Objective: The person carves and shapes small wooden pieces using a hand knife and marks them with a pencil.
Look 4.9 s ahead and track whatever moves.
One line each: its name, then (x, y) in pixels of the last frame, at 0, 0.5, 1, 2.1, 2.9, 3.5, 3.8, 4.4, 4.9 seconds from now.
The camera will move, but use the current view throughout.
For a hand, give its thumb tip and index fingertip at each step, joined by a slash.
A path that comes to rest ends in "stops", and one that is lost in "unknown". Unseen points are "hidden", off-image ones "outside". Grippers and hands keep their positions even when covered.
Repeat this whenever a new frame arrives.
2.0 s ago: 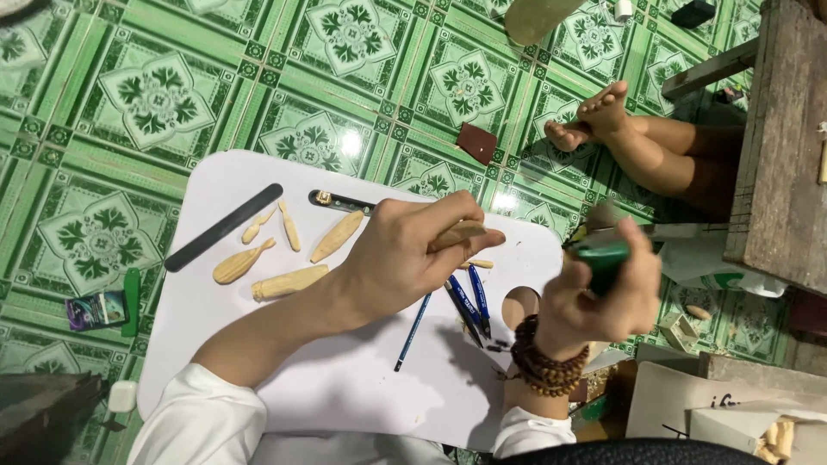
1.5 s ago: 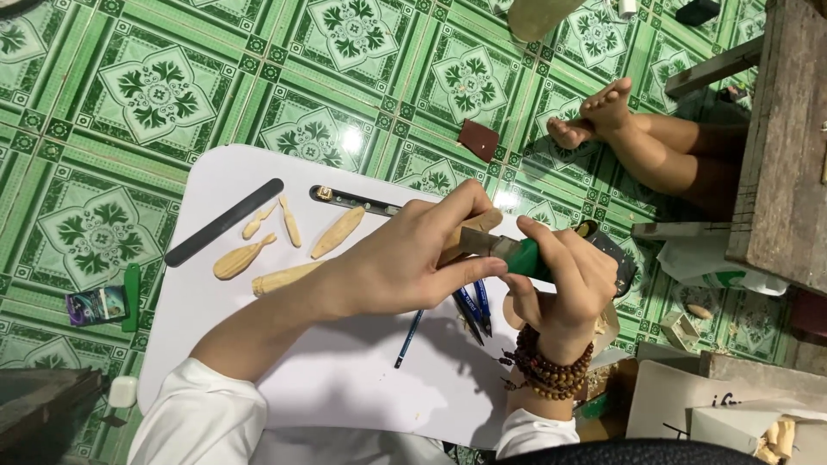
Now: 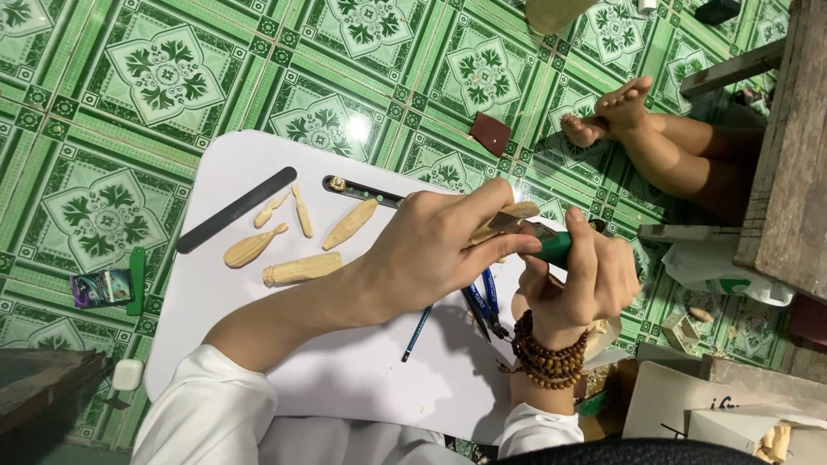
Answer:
green-handled utility knife: (548, 242) (621, 252) (569, 248) (595, 249) (555, 242) (570, 250) (555, 248) (615, 248) (556, 246)
tapered wooden carving piece: (504, 218) (497, 213) (506, 214) (516, 197) (512, 222) (527, 200) (536, 199) (513, 194) (534, 200)
left hand: (536, 252)/(513, 221) (536, 236)/(501, 219) (528, 249)/(554, 188) (522, 221)/(532, 189) (530, 249)/(511, 227) (518, 232)/(551, 184) (525, 236)/(548, 186) (538, 249)/(526, 186) (533, 237)/(536, 189)
right hand: (536, 261)/(578, 213) (605, 261)/(647, 223) (553, 265)/(583, 214) (578, 268)/(603, 218) (554, 262)/(589, 214) (558, 264)/(585, 216) (544, 260)/(580, 215) (598, 259)/(643, 218) (545, 259)/(586, 213)

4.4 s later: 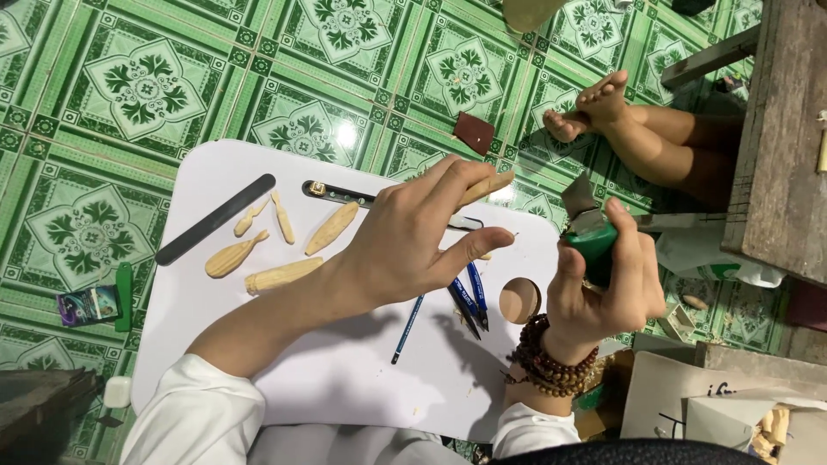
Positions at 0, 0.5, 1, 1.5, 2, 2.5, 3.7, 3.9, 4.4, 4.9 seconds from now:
green-handled utility knife: (591, 238) (534, 239) (553, 240) (636, 245) (455, 320) (449, 327) stops
tapered wooden carving piece: (483, 189) (505, 194) (495, 180) (464, 203) (491, 258) (401, 311) (380, 306) stops
black smartphone: hidden hidden hidden hidden hidden (511, 430) (539, 429) (440, 427) (379, 463) (365, 444)
left hand: (509, 241)/(497, 179) (507, 230)/(507, 182) (514, 234)/(510, 147) (493, 218)/(479, 197) (490, 262)/(508, 258) (407, 297)/(413, 292) (375, 304)/(396, 278) (377, 304)/(396, 277) (377, 304)/(392, 265) (375, 305)/(390, 268)
right hand: (572, 249)/(616, 207) (521, 252)/(560, 204) (534, 252)/(569, 204) (611, 239)/(619, 215) (449, 336)/(472, 331) (496, 444)/(529, 436) outside/(568, 424) outside/(470, 418) outside/(393, 442) outside/(374, 433)

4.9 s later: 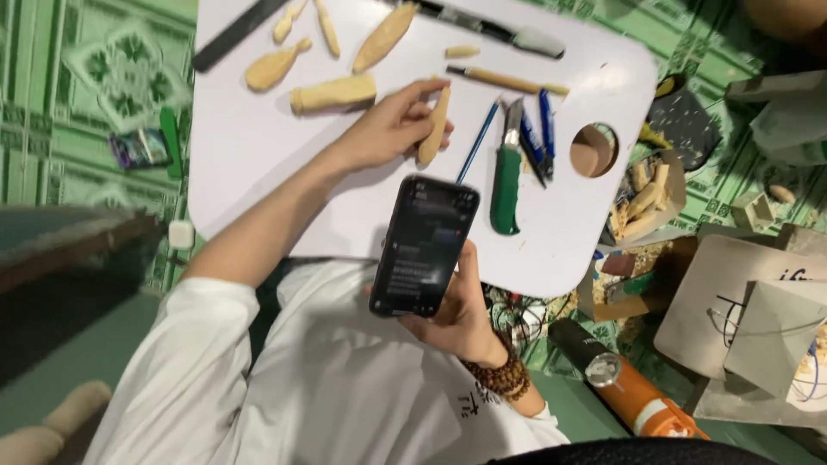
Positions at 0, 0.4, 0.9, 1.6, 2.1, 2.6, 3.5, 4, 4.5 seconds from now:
black smartphone: (423, 247) (424, 263) (415, 248) (420, 234) (429, 231) (430, 233) (434, 231) (433, 239) (459, 241)
left hand: (430, 129)/(448, 88) (431, 121)/(451, 85) (432, 121)/(451, 86) (437, 123)/(450, 102) (437, 124)/(451, 105) (436, 125)/(449, 105) (437, 124)/(450, 102) stops
right hand: (397, 324)/(433, 238) (399, 282)/(406, 250) (418, 259)/(419, 215) (415, 271)/(427, 208) (429, 258)/(434, 218) (436, 254)/(434, 212) (449, 288)/(443, 203) (431, 311)/(442, 220) (429, 291)/(467, 223)

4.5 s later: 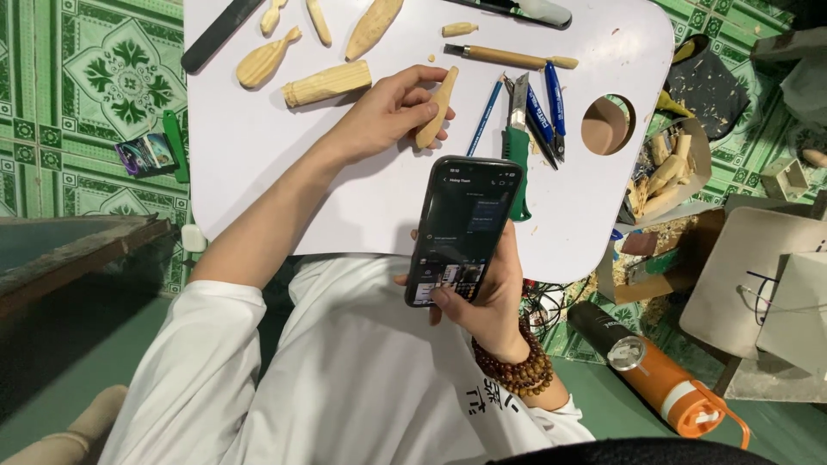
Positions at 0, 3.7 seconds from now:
black smartphone: (463, 232) (538, 331)
right hand: (434, 287)/(471, 213) outside/(542, 381)

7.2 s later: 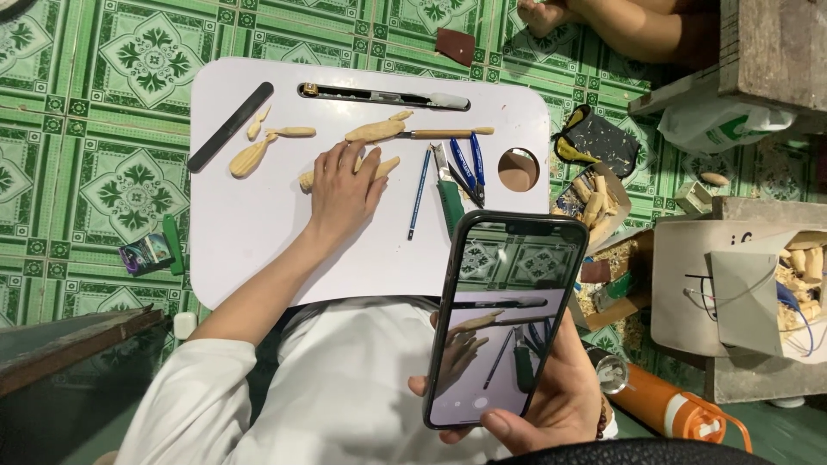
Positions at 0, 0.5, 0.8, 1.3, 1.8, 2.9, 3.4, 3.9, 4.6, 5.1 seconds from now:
black smartphone: hidden hidden hidden (501, 324) (504, 331) (444, 258) (434, 239) (414, 247) (408, 240) (410, 240)
thick wooden block: (314, 180) (316, 175) (318, 173) (334, 160) stops
left hand: (384, 177)/(378, 153) (393, 180)/(376, 144) (398, 180)/(382, 147) (397, 177)/(381, 144) (398, 179)/(383, 147) (370, 174)/(373, 173) (356, 243)/(364, 192) (372, 279)/(366, 218) (380, 273)/(360, 203) (389, 275)/(363, 202)

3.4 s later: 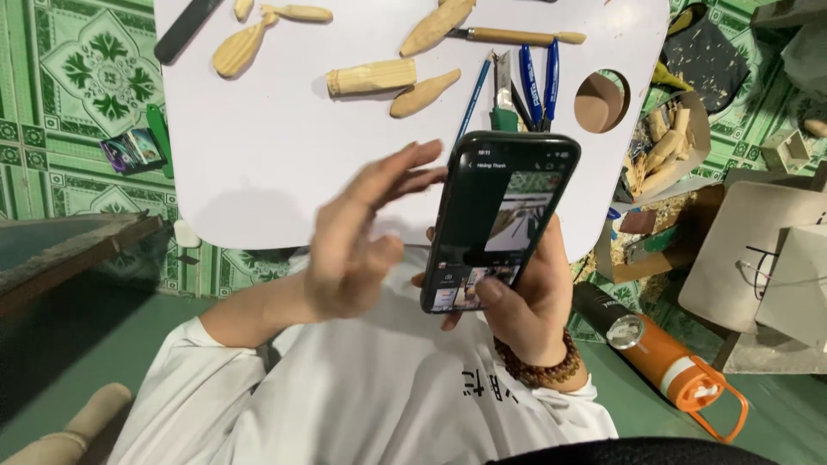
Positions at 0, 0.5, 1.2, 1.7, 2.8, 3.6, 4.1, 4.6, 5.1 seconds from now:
black smartphone: (498, 222) (469, 231) (460, 215) stops
left hand: (395, 236)/(409, 149) (409, 273)/(406, 181) (421, 269)/(400, 156) (433, 271)/(404, 154) (410, 273)/(394, 165) (429, 284)/(398, 162) (418, 283)/(404, 164) (416, 300)/(412, 170) (417, 282)/(404, 163)
right hand: (480, 280)/(502, 205) (462, 291)/(479, 223) (444, 293)/(470, 202) (462, 280)/(470, 207) (462, 291)/(461, 213) (454, 280)/(465, 212) (454, 292)/(462, 216) (482, 283)/(472, 219) (449, 290)/(468, 215)

